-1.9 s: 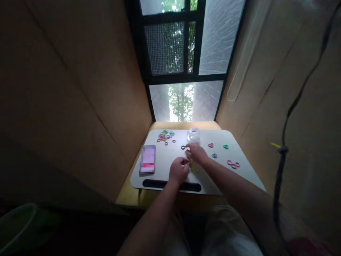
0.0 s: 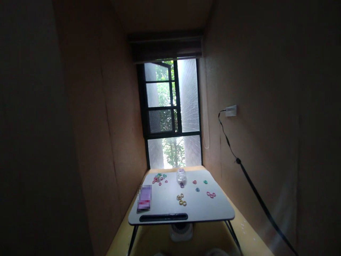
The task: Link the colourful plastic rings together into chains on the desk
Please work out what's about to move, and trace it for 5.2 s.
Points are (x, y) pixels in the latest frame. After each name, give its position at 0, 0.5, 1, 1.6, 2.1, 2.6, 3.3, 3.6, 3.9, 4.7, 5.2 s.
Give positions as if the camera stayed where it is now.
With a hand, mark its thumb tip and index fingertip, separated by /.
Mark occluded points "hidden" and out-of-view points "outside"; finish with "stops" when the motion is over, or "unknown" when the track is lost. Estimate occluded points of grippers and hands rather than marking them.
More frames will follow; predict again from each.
purple plastic ring: hidden hidden outside outside outside (204, 255) (195, 214) (191, 205) (187, 212) (184, 197) (184, 196)

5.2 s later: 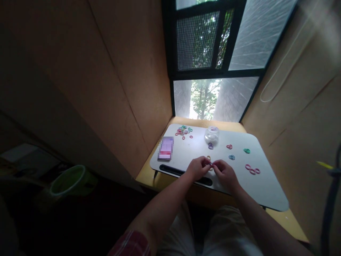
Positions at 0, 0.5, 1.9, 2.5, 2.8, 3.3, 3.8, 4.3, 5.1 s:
right hand: (212, 164)/(212, 166) (211, 165)/(211, 166) (211, 166)/(212, 168) (211, 168)/(211, 170) (212, 168)/(212, 170) (213, 170)/(213, 171) (212, 168)/(214, 172) (213, 169)/(215, 173) (212, 169)/(211, 169)

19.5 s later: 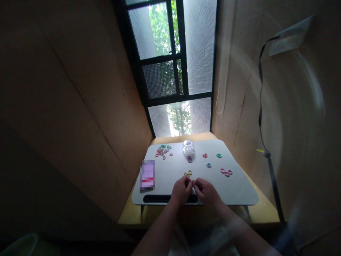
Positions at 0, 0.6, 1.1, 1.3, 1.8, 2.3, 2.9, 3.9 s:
left hand: (192, 182)/(191, 185) (192, 182)/(191, 185) (192, 183)/(192, 185) (193, 183)/(192, 186) (193, 185)/(192, 187) (192, 190)/(193, 193) (192, 186)/(192, 189) (193, 187)/(193, 186)
right hand: (195, 185)/(197, 190) (195, 186)/(196, 190) (195, 186)/(196, 190) (195, 187)/(196, 190) (196, 188)/(197, 192) (196, 193)/(196, 196) (196, 189)/(197, 193) (197, 186)/(196, 189)

